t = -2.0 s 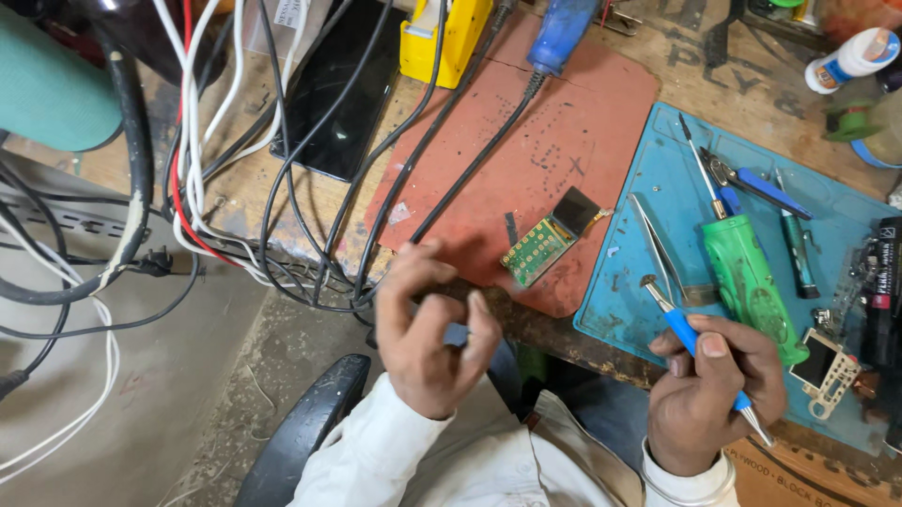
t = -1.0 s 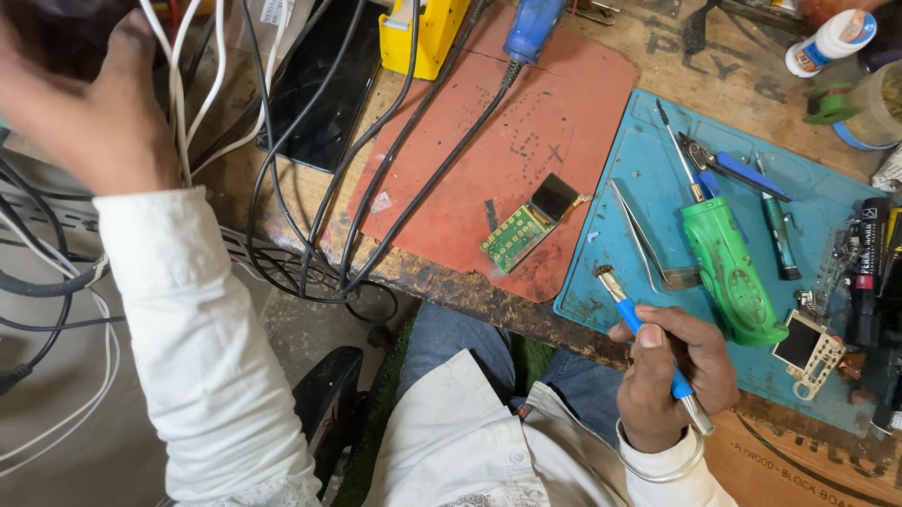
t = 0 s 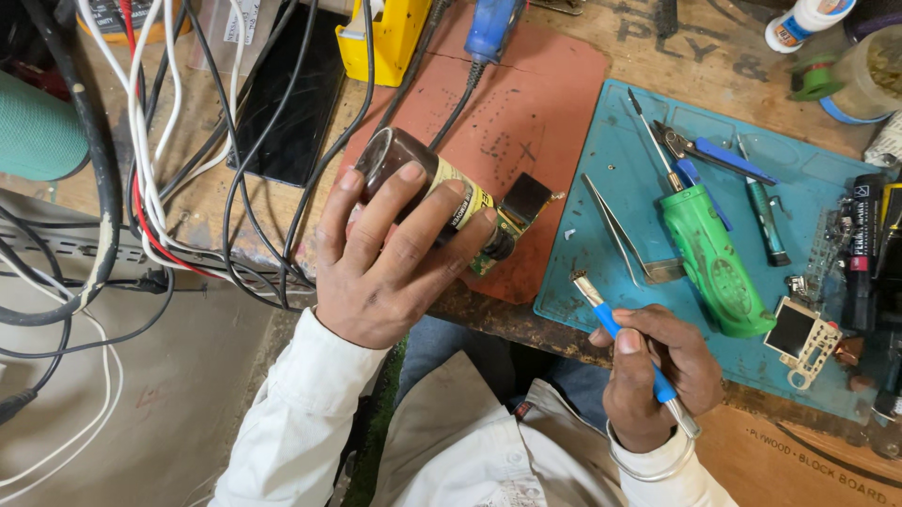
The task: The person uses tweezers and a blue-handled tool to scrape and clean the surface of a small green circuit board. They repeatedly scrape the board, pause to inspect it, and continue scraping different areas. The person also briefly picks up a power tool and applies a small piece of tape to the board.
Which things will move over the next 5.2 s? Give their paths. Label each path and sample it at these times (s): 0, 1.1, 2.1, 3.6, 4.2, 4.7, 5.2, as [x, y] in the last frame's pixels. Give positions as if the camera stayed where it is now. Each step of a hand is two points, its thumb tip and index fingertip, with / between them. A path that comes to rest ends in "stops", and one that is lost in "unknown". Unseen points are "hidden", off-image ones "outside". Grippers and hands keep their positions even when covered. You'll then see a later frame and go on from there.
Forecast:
blue-handled brush: [634, 352] [631, 349] [622, 348] [607, 236] [583, 243] [600, 213] [591, 213]
dark plastic bottle with yellow label: [427, 190] [12, 155] [74, 92] [84, 90] stops
left hand: [453, 242]/[487, 218] [35, 127]/[34, 127] [130, 111]/[97, 91] [505, 294]/[478, 238] [510, 292]/[478, 244] [510, 278]/[481, 233] [508, 280]/[479, 232]
right hand: [631, 330]/[628, 318] [628, 329]/[626, 314] [613, 329]/[612, 313] [548, 250]/[556, 235] [536, 252]/[543, 239] [545, 235]/[548, 222] [541, 233]/[543, 222]

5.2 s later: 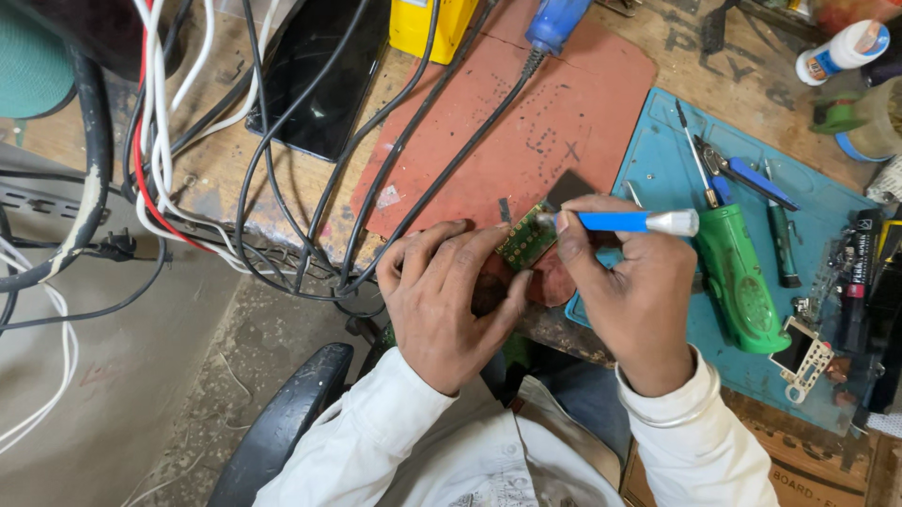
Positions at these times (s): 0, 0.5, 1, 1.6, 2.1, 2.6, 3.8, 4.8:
small green circuit board with screen: [543, 223] [541, 225] [541, 221] [538, 218] [544, 217] [557, 229] [566, 247] [566, 247]
blue-handled brush: [620, 221] [615, 264] [597, 269] [698, 199] [660, 199] stops
left hand: [520, 279]/[499, 228] [517, 282]/[496, 229] [517, 286]/[494, 230] [524, 280]/[486, 215] [512, 276]/[468, 216] [512, 288]/[472, 237] [517, 300]/[483, 262] [520, 304]/[483, 265]
right hand: [558, 234]/[560, 223] [571, 254]/[576, 237] [556, 260]/[562, 244] [660, 203]/[666, 237] [580, 246]/[582, 215] [580, 255]/[575, 230] [588, 271]/[587, 248] [588, 275]/[588, 251]

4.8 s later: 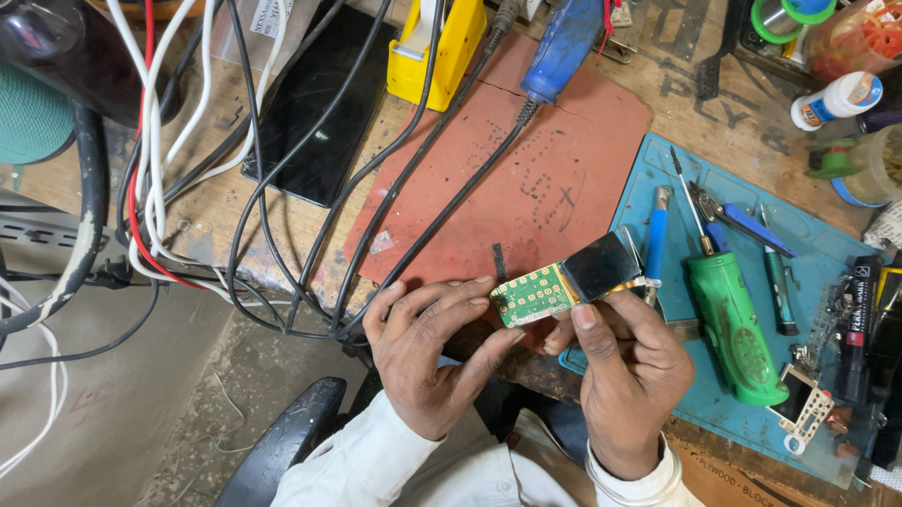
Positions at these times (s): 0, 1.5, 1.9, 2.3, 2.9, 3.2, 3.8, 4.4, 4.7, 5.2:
small green circuit board with screen: [564, 282] [542, 277] [543, 277] [541, 277] [539, 276] [539, 277] [540, 278] [539, 281] [545, 278] [549, 273]
left hand: [515, 341]/[479, 303] [534, 352]/[487, 310] unknown
right hand: [585, 313]/[585, 288] [567, 314]/[572, 277] [566, 315]/[574, 276] [566, 315]/[574, 276] [564, 315]/[572, 276] [564, 314]/[572, 275] [543, 315]/[564, 263] [560, 307]/[556, 285] [570, 304]/[563, 288] [574, 302]/[571, 285]

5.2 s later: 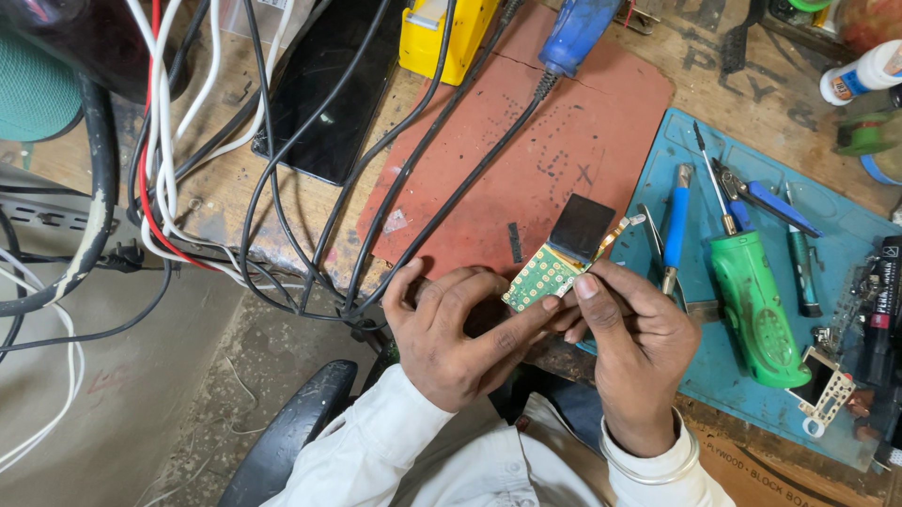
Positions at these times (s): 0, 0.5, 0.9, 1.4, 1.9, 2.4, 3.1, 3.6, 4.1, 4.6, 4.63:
small green circuit board with screen: [562, 255] [570, 252] [555, 262] [554, 261] [536, 265] [462, 229] [463, 228] [466, 234] [460, 238] [469, 235] [472, 236]
left hand: [537, 325]/[553, 297] [544, 335]/[543, 314] [553, 343]/[555, 296] [543, 337]/[541, 302] [518, 332]/[489, 278] [469, 303]/[424, 257] [468, 299]/[423, 251] [470, 305]/[427, 256] [463, 311]/[421, 262] [470, 308]/[429, 258] [473, 307]/[432, 257]
right hand: [588, 285]/[584, 268] [598, 280]/[590, 262] [580, 289]/[576, 271] [584, 284]/[577, 268] [567, 293]/[557, 272] [541, 298]/[535, 266] outside outside outside outside outside

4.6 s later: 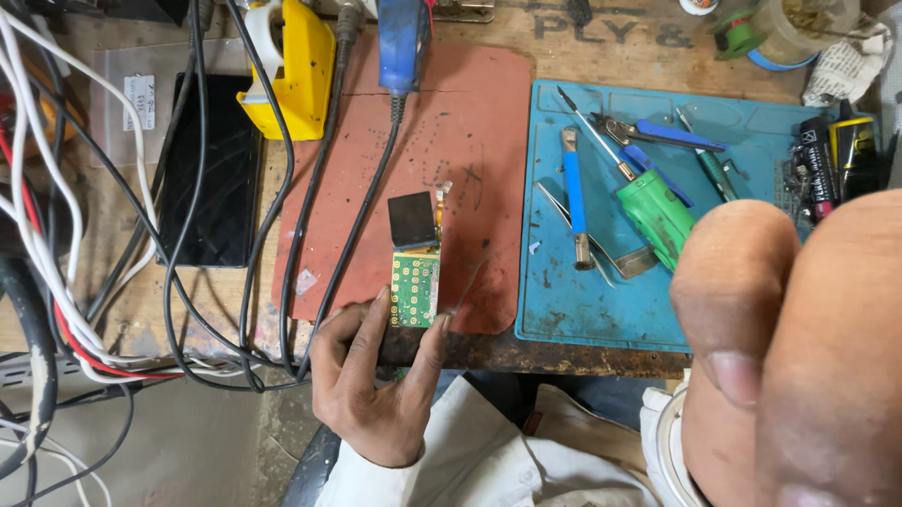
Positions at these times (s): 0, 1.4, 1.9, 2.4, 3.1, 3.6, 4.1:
small green circuit board with screen: [414, 258] [441, 253] [446, 252] stops
curved metal tweezers: [578, 231] [587, 203] [622, 235] [581, 312] [537, 277] [531, 269] [575, 235]
left hand: [441, 323]/[382, 291] [461, 314]/[407, 282] [467, 312]/[413, 280] [471, 312]/[416, 280] [471, 313]/[419, 282] stops
right hand: outside/[795, 340] [599, 211]/[609, 181] [607, 241]/[635, 205] [540, 310]/[546, 277] [501, 289]/[495, 265] [498, 284]/[500, 268] [575, 269]/[605, 221]

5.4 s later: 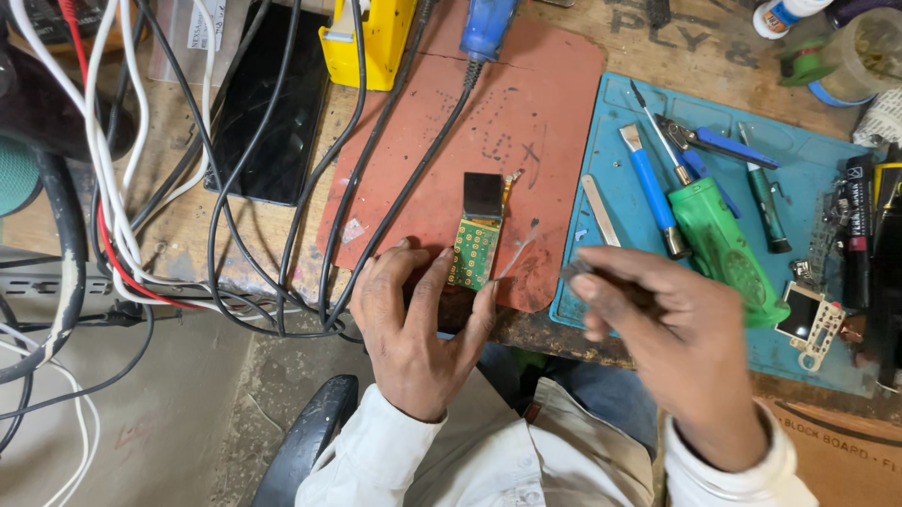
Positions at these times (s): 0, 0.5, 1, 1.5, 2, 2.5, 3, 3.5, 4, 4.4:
small flat metal blade: [576, 272] [508, 243] [503, 248] [510, 245] [503, 245] [506, 242] [500, 254] [499, 266] [498, 271] [505, 275]
left hand: [489, 289]/[445, 255] [498, 294]/[454, 256] [503, 296]/[456, 258] [508, 297]/[459, 261] [506, 297]/[460, 262] [507, 295]/[458, 258] [507, 299]/[459, 261] [505, 301]/[457, 256] [493, 301]/[459, 258] [496, 303]/[461, 263]
right hand: [589, 287]/[584, 256] [522, 251]/[519, 233] [520, 259]/[516, 236] [530, 253]/[530, 233] [520, 258]/[520, 235] [523, 254]/[526, 232] [520, 259]/[514, 236] [519, 272]/[520, 252] [516, 281]/[516, 256] [523, 278]/[522, 257]

